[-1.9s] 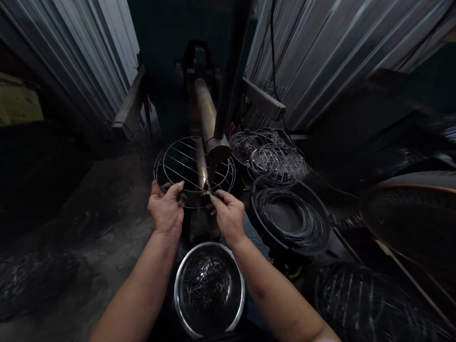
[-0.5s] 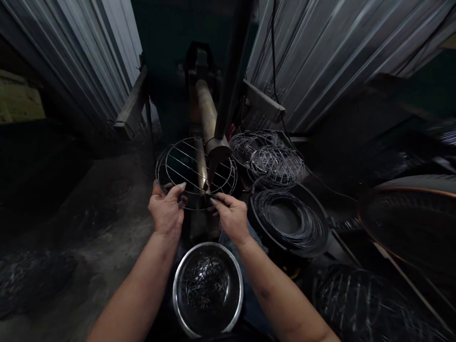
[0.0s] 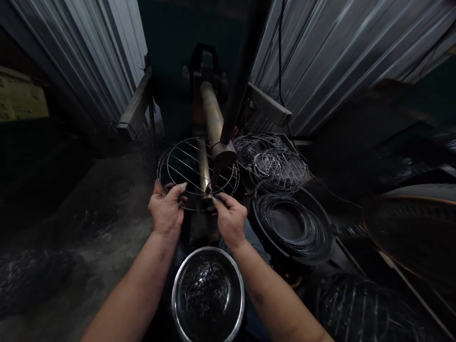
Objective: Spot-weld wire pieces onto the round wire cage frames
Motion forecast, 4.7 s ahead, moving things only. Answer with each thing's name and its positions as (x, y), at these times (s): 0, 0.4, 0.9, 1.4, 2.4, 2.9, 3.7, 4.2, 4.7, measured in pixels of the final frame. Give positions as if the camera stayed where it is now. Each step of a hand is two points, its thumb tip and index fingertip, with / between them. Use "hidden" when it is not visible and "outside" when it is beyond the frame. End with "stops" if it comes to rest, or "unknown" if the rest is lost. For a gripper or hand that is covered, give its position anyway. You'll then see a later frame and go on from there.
left hand: (185, 184)/(173, 184) (184, 181)/(173, 181) (185, 179)/(173, 181) (178, 163)/(167, 158) (179, 186)/(165, 185) (180, 183)/(163, 179) (180, 180)/(164, 175) (180, 176)/(167, 172) unknown
right hand: (214, 198)/(211, 196) (213, 194)/(209, 191) (213, 194)/(209, 193) (246, 245)/(242, 241) (213, 201)/(210, 199) (212, 203)/(212, 203) (213, 195)/(212, 197) (203, 284)/(193, 276) (204, 284)/(196, 280)

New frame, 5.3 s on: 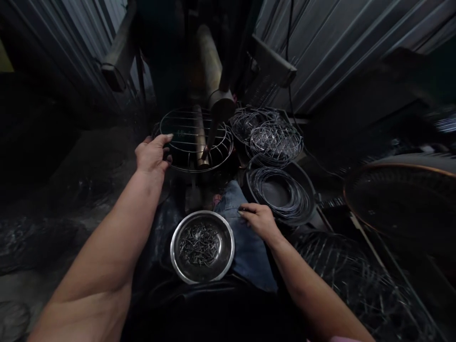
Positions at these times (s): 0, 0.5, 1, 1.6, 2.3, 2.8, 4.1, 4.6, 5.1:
short wire piece: (237, 211) (203, 165) (204, 163) (206, 159) hidden hidden hidden hidden hidden
short wire piece: hidden hidden hidden hidden hidden (214, 170) (204, 160) (205, 156) (202, 163)
left hand: (171, 135)/(159, 137) (172, 142)/(159, 147) (174, 143)/(162, 145) (175, 138)/(163, 144) (170, 126)/(157, 126) (174, 147)/(160, 149) (179, 143)/(165, 146) (179, 138)/(163, 144) (178, 138)/(162, 143)
right hand: (239, 210)/(236, 208) (205, 168)/(201, 167) (207, 164)/(204, 163) (208, 160)/(205, 160) (234, 183)/(230, 180) (218, 174)/(212, 173) (205, 159)/(203, 160) (205, 154)/(202, 155) (206, 165)/(203, 163)

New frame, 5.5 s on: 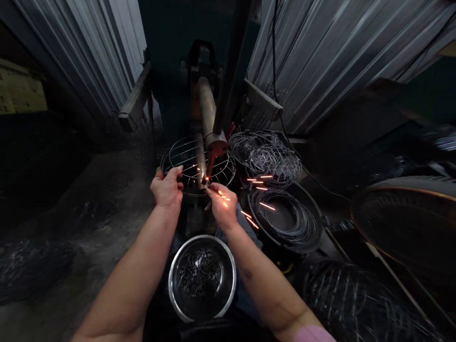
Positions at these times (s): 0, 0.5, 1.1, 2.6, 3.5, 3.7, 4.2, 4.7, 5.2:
left hand: (183, 167)/(168, 170) (179, 161)/(166, 158) (177, 172)/(163, 172) (177, 173)/(163, 176) (180, 171)/(165, 175) (179, 171)/(166, 172) (180, 169)/(166, 171) stops
right hand: (207, 188)/(204, 187) (199, 258)/(196, 256) (229, 274)/(221, 275) (206, 187)/(202, 188) (207, 189)/(207, 189) (207, 189)/(207, 189) (207, 187)/(206, 187) (208, 188)/(205, 186) (208, 190)/(205, 189)

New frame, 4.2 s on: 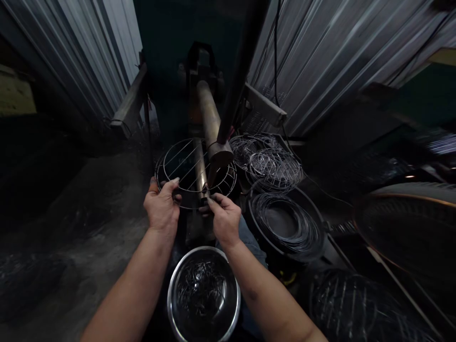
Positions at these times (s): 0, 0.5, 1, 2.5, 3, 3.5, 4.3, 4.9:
round wire cage frame: (196, 172) (198, 172) (198, 173) (184, 181) (183, 180) (185, 179) (190, 180) (192, 175)
short wire piece: hidden hidden hidden hidden hidden (214, 273) (207, 204) (206, 196)
left hand: (179, 179)/(163, 181) (180, 177)/(163, 180) (179, 177)/(163, 177) (163, 189)/(147, 179) (159, 184)/(146, 179) (161, 179)/(146, 178) (172, 189)/(158, 184) (173, 183)/(160, 179)
right hand: (208, 198)/(207, 197) (209, 199)/(206, 197) (209, 201)/(205, 199) (194, 282)/(195, 278) (203, 289)/(198, 286) (214, 278)/(214, 275) (207, 206)/(204, 202) (209, 199)/(207, 197)

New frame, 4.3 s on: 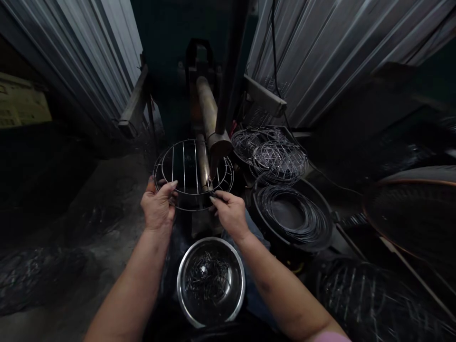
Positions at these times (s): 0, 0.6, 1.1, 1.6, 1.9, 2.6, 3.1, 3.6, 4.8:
round wire cage frame: (193, 174) (195, 169) (194, 167) (194, 168) (195, 170) (197, 170) (198, 167) (198, 167) (202, 170)
short wire piece: (210, 196) (209, 189) (209, 186) (208, 186) hidden hidden hidden hidden hidden
short wire piece: hidden hidden hidden hidden hidden (207, 195) (208, 189) (207, 187) (214, 189)
left hand: (176, 183)/(164, 179) (177, 177)/(165, 174) (176, 175)/(165, 175) (177, 174)/(165, 174) (176, 173)/(164, 172) (183, 180)/(169, 178) (183, 176)/(170, 174) stops
right hand: (210, 198)/(207, 195) (211, 191)/(210, 190) (211, 186)/(209, 185) (210, 185)/(208, 187) (227, 189)/(226, 187) (209, 197)/(207, 196) (210, 190)/(210, 190) (209, 189)/(207, 189) (222, 192)/(216, 189)

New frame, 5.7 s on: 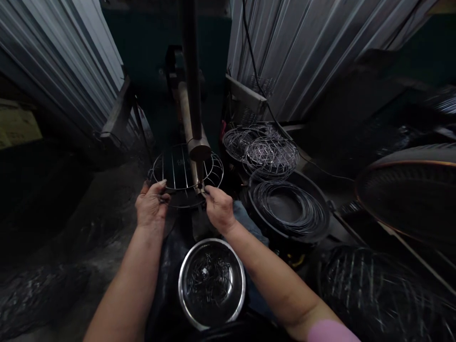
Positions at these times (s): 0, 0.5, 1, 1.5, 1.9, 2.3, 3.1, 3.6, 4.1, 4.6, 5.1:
round wire cage frame: (186, 175) (187, 176) (178, 186) (176, 190) (177, 191) (176, 192) (184, 179) stops
short wire piece: hidden hidden hidden hidden hidden hidden (231, 236) (235, 245) (234, 241) (205, 202) (202, 196)
left hand: (167, 182)/(152, 184) (164, 181)/(152, 183) (155, 202)/(142, 199) (152, 203)/(139, 204) (152, 203)/(140, 204) (152, 204)/(140, 203) (166, 192)/(153, 193) (166, 191)/(154, 191) (166, 193)/(154, 192) (168, 193)/(155, 187) (165, 191)/(152, 186)
right hand: (207, 193)/(199, 191) (206, 192)/(200, 190) (214, 188)/(212, 180) (215, 267)/(215, 264) (209, 275)/(206, 271) (195, 289)/(186, 285) (232, 240)/(234, 240) (239, 246)/(241, 246) (236, 244)/(235, 246) (207, 202)/(202, 201) (205, 199)/(200, 196)

